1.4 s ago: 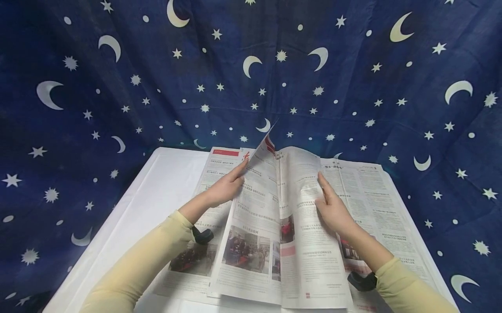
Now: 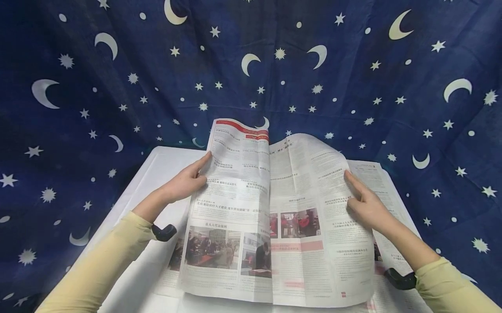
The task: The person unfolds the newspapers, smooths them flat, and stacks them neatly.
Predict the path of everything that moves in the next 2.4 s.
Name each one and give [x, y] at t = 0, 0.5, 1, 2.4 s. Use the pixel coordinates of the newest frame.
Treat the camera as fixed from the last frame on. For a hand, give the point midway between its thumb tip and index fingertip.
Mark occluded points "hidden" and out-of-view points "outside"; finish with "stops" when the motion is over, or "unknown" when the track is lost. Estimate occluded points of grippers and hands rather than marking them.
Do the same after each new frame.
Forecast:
newspaper sheet with red header: [271, 217] [271, 215] [285, 214] [289, 223]
left hand: [210, 164] [196, 160] [189, 163] [194, 188]
right hand: [351, 186] [377, 184] [402, 187] [402, 215]

